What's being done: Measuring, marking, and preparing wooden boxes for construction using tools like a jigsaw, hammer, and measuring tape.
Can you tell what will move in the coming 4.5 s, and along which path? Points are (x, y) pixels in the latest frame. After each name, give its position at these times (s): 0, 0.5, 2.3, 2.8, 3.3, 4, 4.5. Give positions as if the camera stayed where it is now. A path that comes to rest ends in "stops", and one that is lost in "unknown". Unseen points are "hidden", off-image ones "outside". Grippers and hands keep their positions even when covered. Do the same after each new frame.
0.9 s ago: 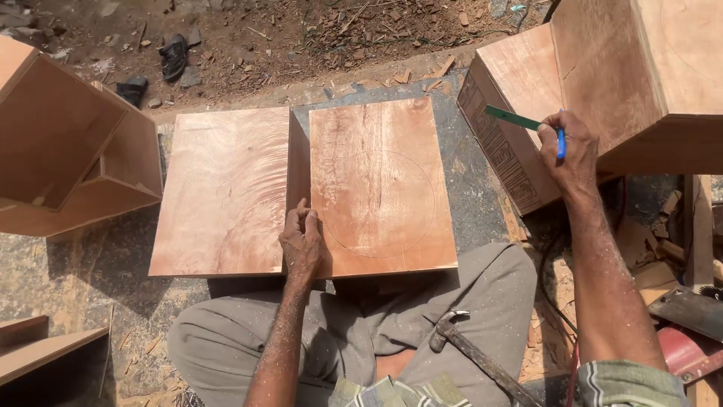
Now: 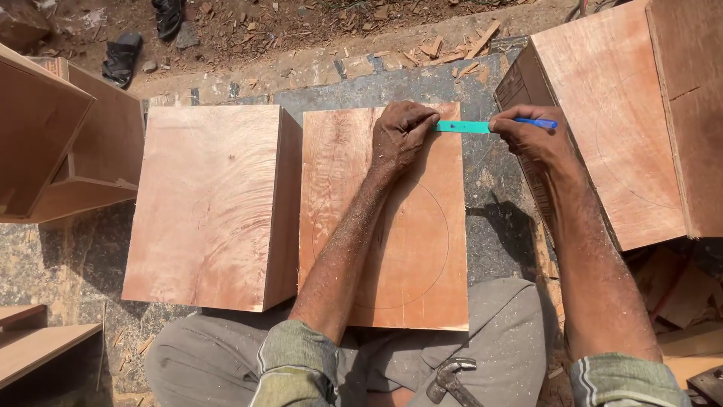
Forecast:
green plastic ruler strip: (462, 127) (458, 129) (445, 89) (437, 79) (434, 85) stops
blue pen: (531, 123) (526, 127) hidden (597, 393) (508, 178) (542, 231) (475, 78)
claw hammer: (459, 388) (459, 388) hidden (544, 339) (480, 151) (517, 239) (507, 235)

